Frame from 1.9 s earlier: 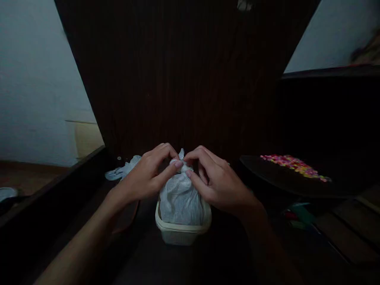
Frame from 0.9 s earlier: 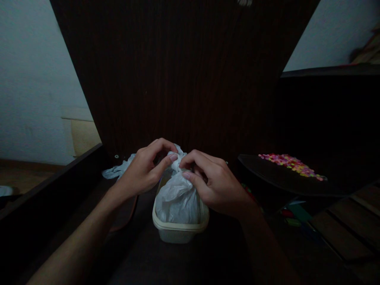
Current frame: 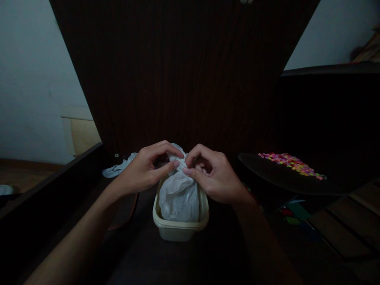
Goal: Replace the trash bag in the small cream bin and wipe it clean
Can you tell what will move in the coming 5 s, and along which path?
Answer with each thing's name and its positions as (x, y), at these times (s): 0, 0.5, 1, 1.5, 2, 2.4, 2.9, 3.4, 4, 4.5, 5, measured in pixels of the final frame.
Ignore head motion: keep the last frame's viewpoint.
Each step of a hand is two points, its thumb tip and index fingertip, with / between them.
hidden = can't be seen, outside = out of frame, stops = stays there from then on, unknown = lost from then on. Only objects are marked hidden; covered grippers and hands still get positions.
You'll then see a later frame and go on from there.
white plastic trash bag: (179, 192) (180, 194) (180, 191) (179, 192) (178, 192) (182, 192) (180, 190) (181, 189) (181, 188) (182, 188) (183, 184)
left hand: (181, 164)/(184, 160) (178, 164)/(178, 168) (179, 157)/(180, 163) (174, 161)/(179, 147) (173, 157)/(176, 155) (174, 164)/(178, 170) (179, 156)/(177, 151) (177, 161)/(169, 143) (180, 161)/(179, 151) (179, 160)/(176, 143) (171, 152)/(175, 140)
right hand: (185, 170)/(188, 170) (186, 178)/(186, 172) (186, 165)/(185, 165) (182, 167)/(182, 173) (180, 167)/(181, 172) (187, 158)/(186, 162) (184, 162)/(181, 154) (182, 164)/(179, 155) (184, 160)/(186, 158) (188, 155)/(189, 153) (211, 153)/(211, 149)

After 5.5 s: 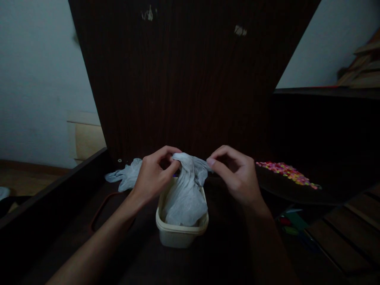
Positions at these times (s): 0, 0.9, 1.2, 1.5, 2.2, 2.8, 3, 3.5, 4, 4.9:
white plastic trash bag: (186, 192) (190, 186) (187, 211) (188, 213) (186, 174) (181, 175) (187, 172) (179, 211) (178, 226) (188, 247)
left hand: (180, 160)/(183, 155) (157, 153)/(165, 142) (168, 152)/(174, 154) (182, 179)/(180, 185) (165, 134)/(160, 138) (160, 133)/(157, 124) (170, 137)/(171, 136) (159, 252)/(178, 258) (152, 254)/(167, 226) (135, 256)/(142, 233)
right hand: (207, 160)/(209, 165) (209, 158)/(228, 168) (210, 188)/(223, 197) (198, 177)/(210, 188) (212, 151)/(212, 142) (198, 199)/(191, 200) (171, 207)/(175, 202) (206, 204)/(197, 200) (197, 248)/(190, 265) (220, 240)/(225, 256)

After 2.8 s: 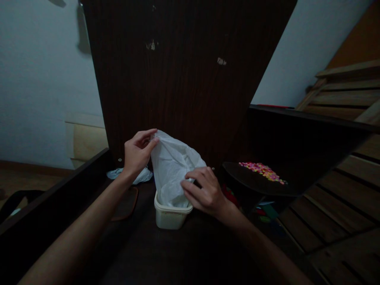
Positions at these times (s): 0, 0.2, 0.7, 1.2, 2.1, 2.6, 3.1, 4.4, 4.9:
white plastic trash bag: (175, 169) (180, 168) (173, 191) (173, 200) (180, 219) (175, 190) (174, 200) (173, 205) (174, 209)
left hand: (160, 138)/(157, 131) (168, 142)/(169, 141) (160, 217)/(172, 221) (155, 218)/(166, 195) (141, 226)/(147, 209) (152, 177)/(151, 157) (161, 185)/(165, 185) (144, 222)/(155, 220) (146, 232)/(151, 233)
right hand: (187, 185)/(182, 186) (167, 194)/(170, 191) (191, 186)/(186, 184) (184, 213)/(180, 224) (202, 214)/(206, 227) (197, 178)/(191, 168) (191, 181)/(191, 189) (176, 172)/(174, 168) (178, 173)/(178, 173)

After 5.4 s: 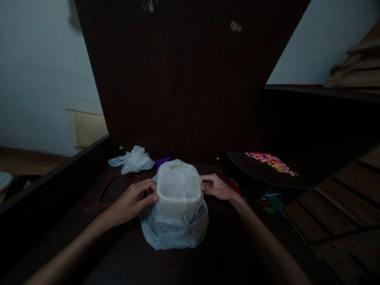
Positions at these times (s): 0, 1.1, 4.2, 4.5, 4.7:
left hand: (159, 194)/(156, 199) (154, 180)/(157, 170) unknown
right hand: (201, 188)/(202, 191) (200, 199)/(202, 192) (199, 213)/(208, 221) stops

